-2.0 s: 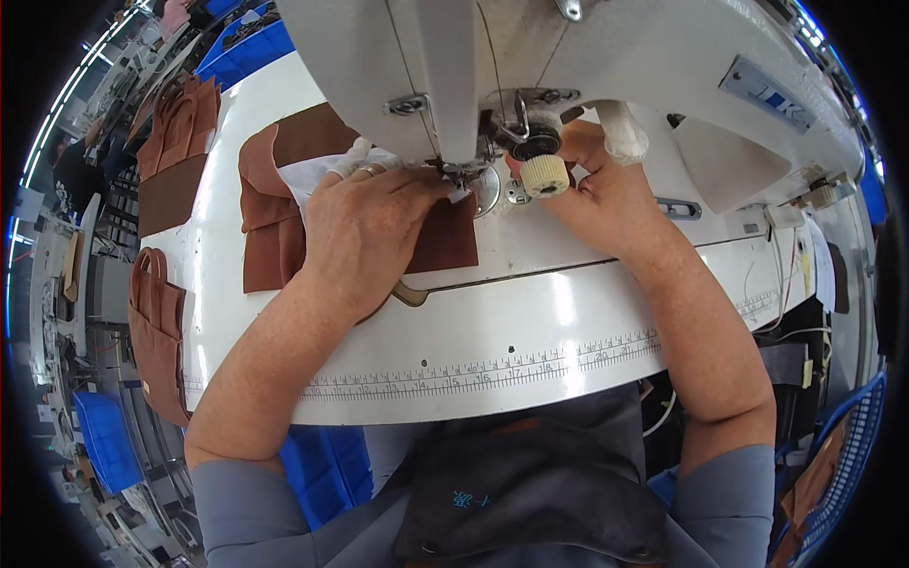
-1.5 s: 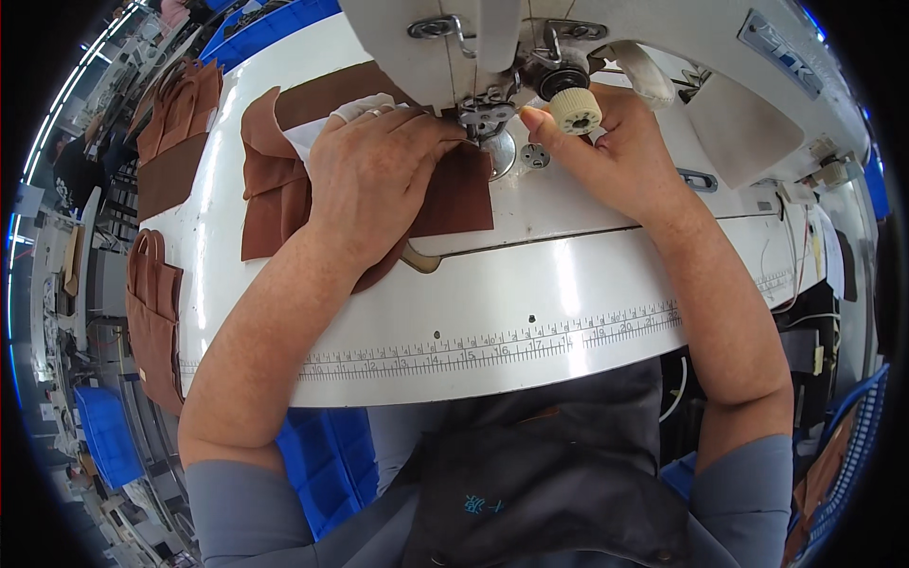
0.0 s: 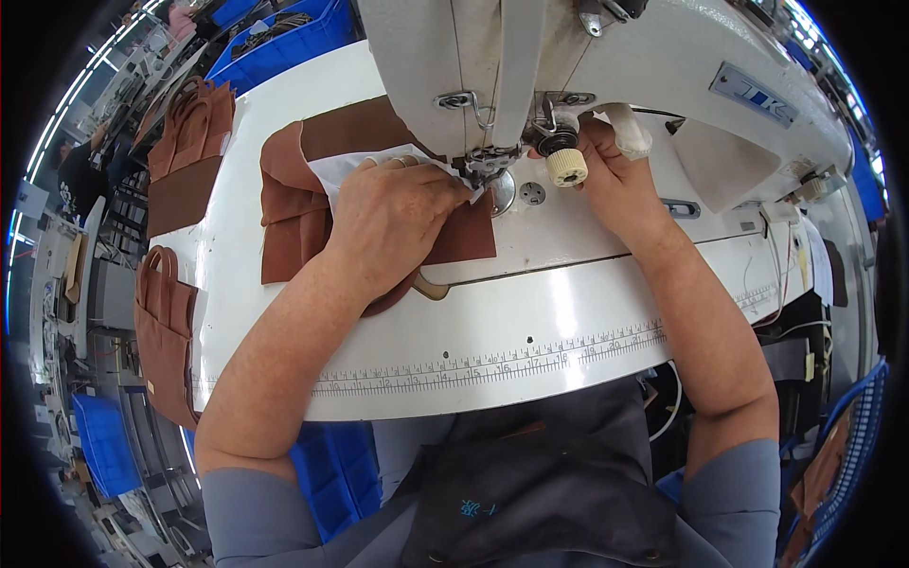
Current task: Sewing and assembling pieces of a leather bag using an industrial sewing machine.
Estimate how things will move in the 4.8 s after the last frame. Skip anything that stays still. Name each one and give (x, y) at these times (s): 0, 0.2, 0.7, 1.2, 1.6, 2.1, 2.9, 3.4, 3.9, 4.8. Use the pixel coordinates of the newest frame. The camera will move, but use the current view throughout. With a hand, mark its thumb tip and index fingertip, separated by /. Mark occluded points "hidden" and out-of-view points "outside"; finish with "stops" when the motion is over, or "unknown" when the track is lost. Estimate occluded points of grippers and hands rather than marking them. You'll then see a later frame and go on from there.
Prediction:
reddish-brown leather bag panel with handle: (334, 196) (333, 197) (333, 196) (333, 195) (333, 195) (334, 198) (333, 199) (332, 198) (318, 228) (426, 537)
left hand: (444, 200)/(458, 193) (445, 200)/(459, 193) (446, 203)/(458, 195) (447, 200)/(459, 193) (446, 201)/(456, 193) (447, 205)/(457, 196) (447, 205)/(457, 196) (446, 208)/(457, 196) (418, 227)/(421, 216) (346, 511)/(356, 485)
right hand: (549, 130)/(546, 151) (549, 120)/(546, 157) (547, 134)/(550, 171) (542, 159)/(528, 170) (562, 109)/(542, 147) (561, 113)/(546, 152) (559, 115)/(541, 140) (561, 117)/(547, 143) (539, 141)/(543, 176) (463, 510)/(411, 466)

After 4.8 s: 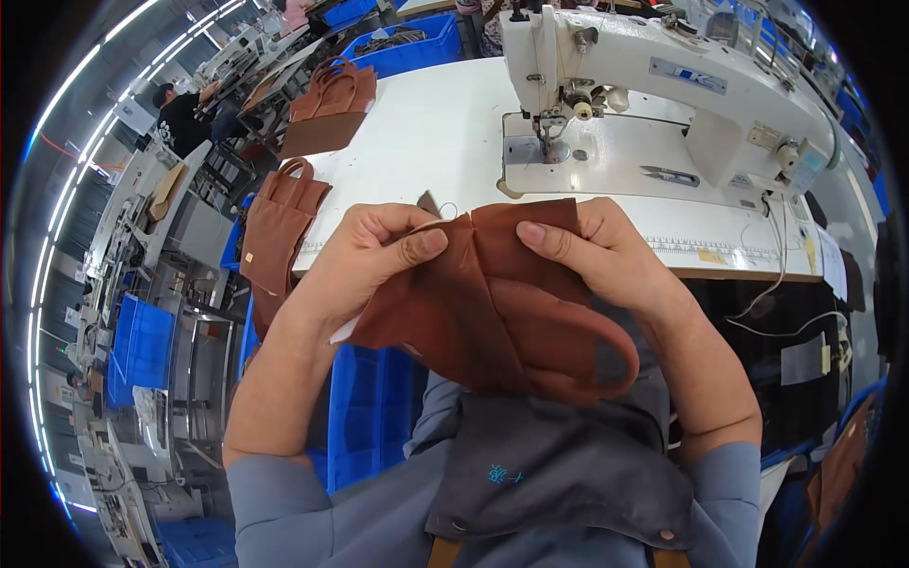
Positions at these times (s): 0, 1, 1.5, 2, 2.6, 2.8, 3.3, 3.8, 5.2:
reddish-brown leather bag panel with handle: (483, 298) (464, 291) (469, 290) (484, 300) (520, 296) (507, 276) (487, 283) (483, 292) (409, 286)
left hand: (443, 241)/(449, 246) (430, 249)/(431, 247) (418, 293)/(413, 277) (421, 290)/(426, 293) (460, 307)/(464, 302) (422, 281)/(437, 274) (378, 273)/(396, 267) (396, 292)/(399, 278) (341, 278)/(343, 263)
right hand: (520, 229)/(490, 230) (566, 241)/(521, 237) (533, 289)/(542, 281) (544, 288)/(547, 279) (555, 259)/(558, 241) (564, 247)/(557, 212) (573, 293)/(571, 293) (571, 280)/(551, 289) (521, 304)/(512, 304)

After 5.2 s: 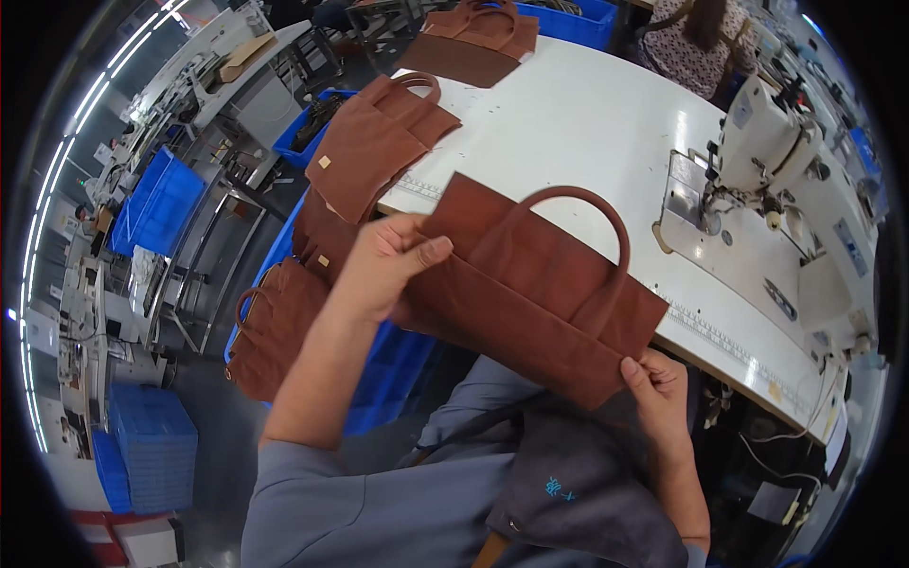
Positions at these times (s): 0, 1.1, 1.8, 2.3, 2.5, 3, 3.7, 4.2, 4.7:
reddish-brown leather bag panel with handle: (525, 291) (382, 149) (396, 136) stops
left hand: (448, 244)/(453, 225) (449, 120)/(411, 100) (672, 277)/(673, 269) (680, 287)/(679, 282) (686, 264)/(675, 260) (672, 200)/(675, 205) (622, 165)/(619, 164) (660, 251)/(665, 253) (723, 355)/(743, 334)
right hand: (624, 361)/(611, 354) (628, 284)/(614, 275) (734, 336)/(726, 327) (758, 394)/(751, 382) (734, 402)/(725, 390) (726, 408)/(719, 397) (786, 387)/(780, 373) (857, 374)/(855, 371) (838, 329)/(838, 324)

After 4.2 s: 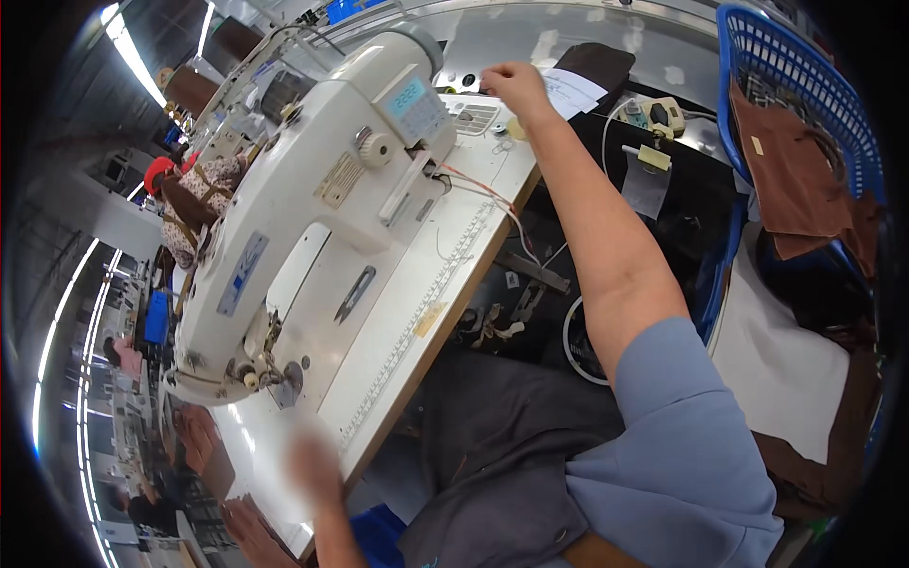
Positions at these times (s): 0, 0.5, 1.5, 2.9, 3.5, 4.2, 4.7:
white finger cot: hidden hidden (445, 78) (359, 419) (368, 426) (375, 445) (374, 453)
left hand: (313, 435)/(312, 434) (396, 380)/(379, 354) (398, 373)/(380, 346) (324, 463)/(332, 407) (320, 491)/(338, 405) (314, 517)/(348, 414) (337, 527)/(361, 424)
right hand: (479, 75)/(480, 77) (436, 119)/(435, 117) (453, 60)/(458, 61) (360, 428)/(346, 414) (378, 441)/(358, 425) (378, 469)/(358, 451) (376, 475)/(367, 459)

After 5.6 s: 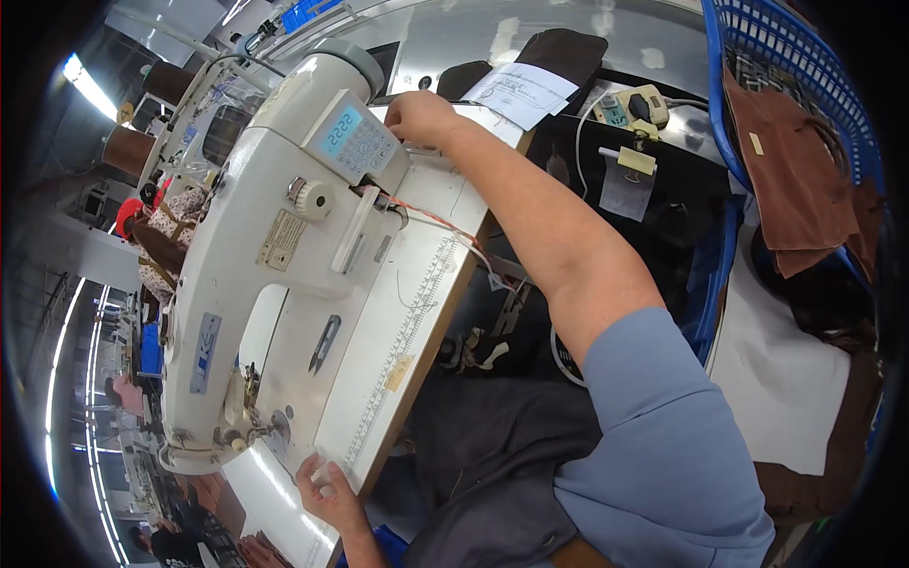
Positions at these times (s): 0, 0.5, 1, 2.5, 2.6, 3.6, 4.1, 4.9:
white finger cot: hidden hidden hidden (382, 211) (368, 250) (338, 490) (350, 493) (368, 507)
left hand: (329, 465)/(316, 460) (333, 466)/(301, 452) (333, 469)/(305, 451) (346, 459)/(329, 452) (345, 459)/(330, 452) (336, 490)/(338, 481) (348, 495)/(340, 477) (365, 512)/(346, 495)
right hand: (392, 132)/(390, 129) (375, 118)/(377, 115) (380, 140)/(377, 140) (378, 192)/(375, 178) (365, 242)/(360, 226) (349, 489)/(315, 492) (361, 497)/(332, 493) (383, 523)/(349, 512)

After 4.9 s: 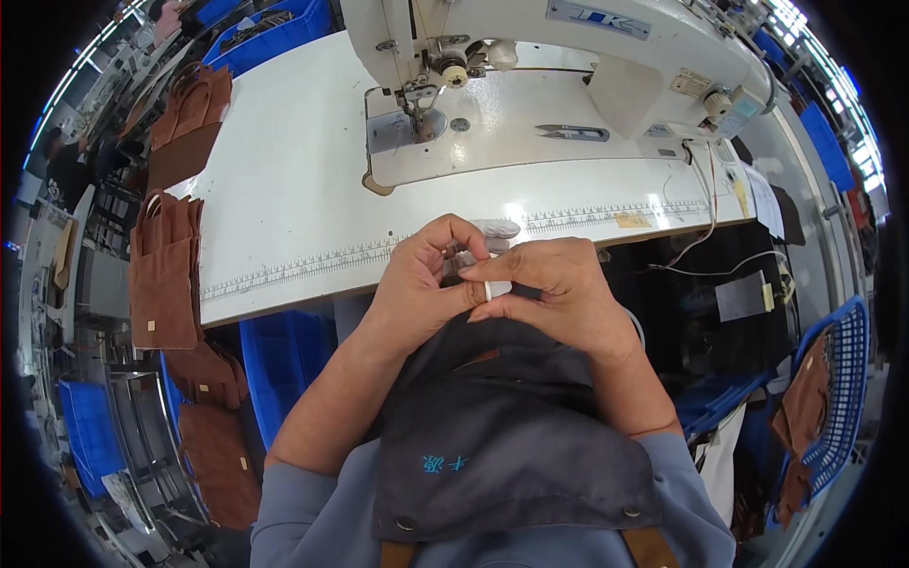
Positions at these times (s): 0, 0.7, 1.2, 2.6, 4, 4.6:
white finger cot: (497, 290) (492, 315) (474, 311) hidden hidden hidden
dark brown leather panel: hidden hidden hidden hidden (798, 419) (366, 227)
left hand: (496, 292)/(478, 254) (508, 307)/(496, 243) (503, 292)/(496, 231) (290, 138)/(300, 134) (346, 182)/(363, 167) (306, 248)/(309, 212)
right hand: (478, 320)/(465, 273) (462, 335)/(452, 299) (464, 325)/(455, 302) (630, 300)/(632, 288) (820, 427)/(824, 409) (441, 150)/(416, 151)

